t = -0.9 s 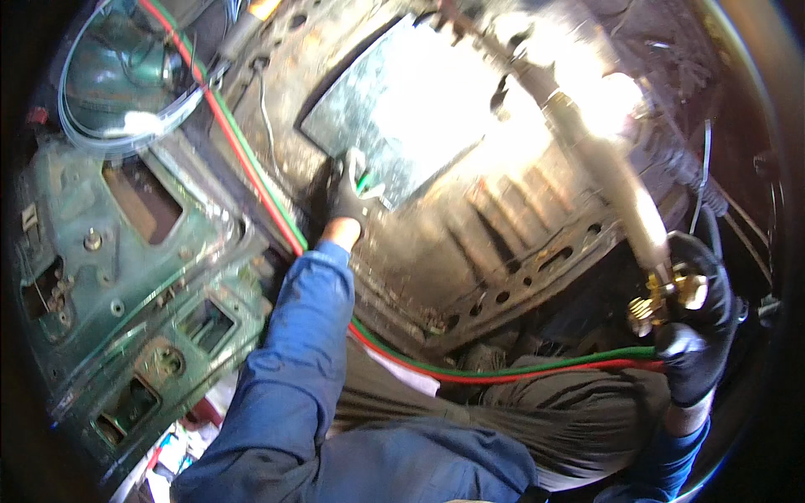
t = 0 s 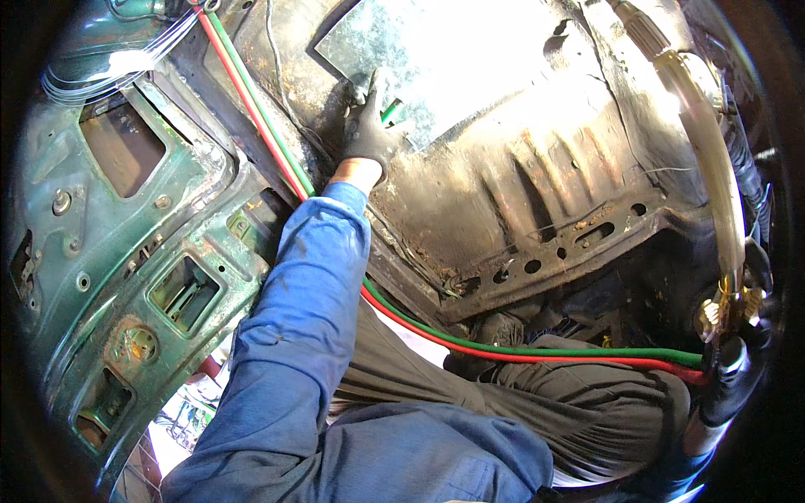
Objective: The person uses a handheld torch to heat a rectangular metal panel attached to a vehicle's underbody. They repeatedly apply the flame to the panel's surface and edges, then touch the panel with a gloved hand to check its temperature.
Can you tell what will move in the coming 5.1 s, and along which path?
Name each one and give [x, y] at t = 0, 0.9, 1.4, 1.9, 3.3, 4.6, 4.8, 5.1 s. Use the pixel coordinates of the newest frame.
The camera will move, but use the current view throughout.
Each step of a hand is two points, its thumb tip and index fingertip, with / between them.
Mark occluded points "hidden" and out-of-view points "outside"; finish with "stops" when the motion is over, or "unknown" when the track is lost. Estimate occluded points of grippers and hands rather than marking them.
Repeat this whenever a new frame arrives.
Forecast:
brass gas welding torch: [704, 138] [699, 186] [707, 157] [699, 164] [696, 153] [706, 160] [713, 170] [719, 182]
rectangular galvanized metal panel: [428, 50] [446, 57] [435, 60] [440, 60] [446, 45] [454, 45] stops
small green lighter: [391, 111] [394, 103] [397, 98] [402, 87] hidden hidden hidden hidden
left hand: [414, 130]/[382, 72] [418, 121]/[392, 80] [418, 112]/[389, 80] [433, 107]/[395, 79] [410, 94]/[389, 60] [508, 174]/[496, 162] [583, 303]/[587, 292] [585, 330]/[587, 323]
right hand: [738, 347]/[754, 296] [722, 359]/[741, 300] [712, 369]/[737, 307] [707, 373]/[735, 304] [706, 389]/[739, 305] [713, 402]/[747, 279] [710, 411]/[748, 281] [708, 421]/[749, 284]

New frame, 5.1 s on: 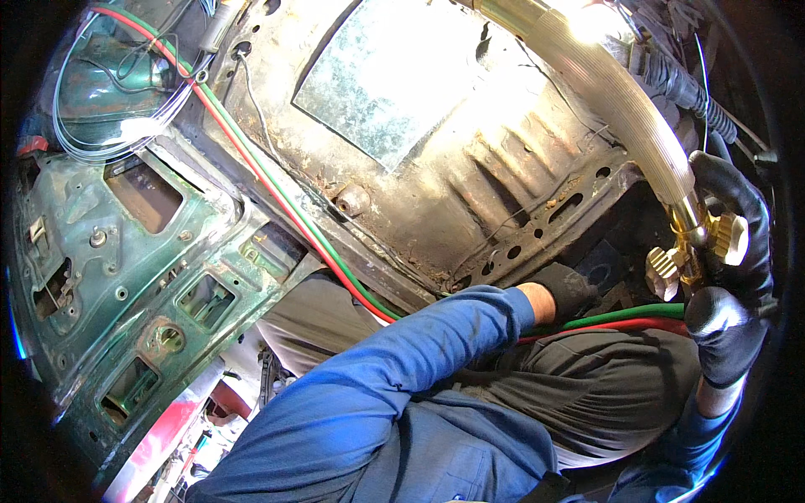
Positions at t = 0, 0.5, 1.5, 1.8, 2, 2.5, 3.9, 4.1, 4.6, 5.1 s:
brass gas welding torch: [616, 98] [598, 69] [645, 64] [657, 73] [726, 111] [607, 129] [606, 150] [601, 119] [579, 72] [594, 48]
left hand: [583, 305]/[584, 298] [542, 254]/[541, 245] [389, 123]/[370, 107] [391, 121]/[372, 106] [389, 116]/[376, 106] [391, 116]/[377, 106] [387, 115]/[374, 107] [388, 112]/[376, 105] [391, 113]/[380, 106] [399, 118]/[378, 104]
right hand: [697, 334]/[712, 187] [711, 306]/[705, 163] [722, 227]/[729, 178] [702, 242]/[718, 179] [697, 262]/[719, 187] [678, 284]/[712, 191] [644, 308]/[675, 230] [655, 328]/[697, 221] [667, 255]/[677, 173] [699, 267]/[691, 174]

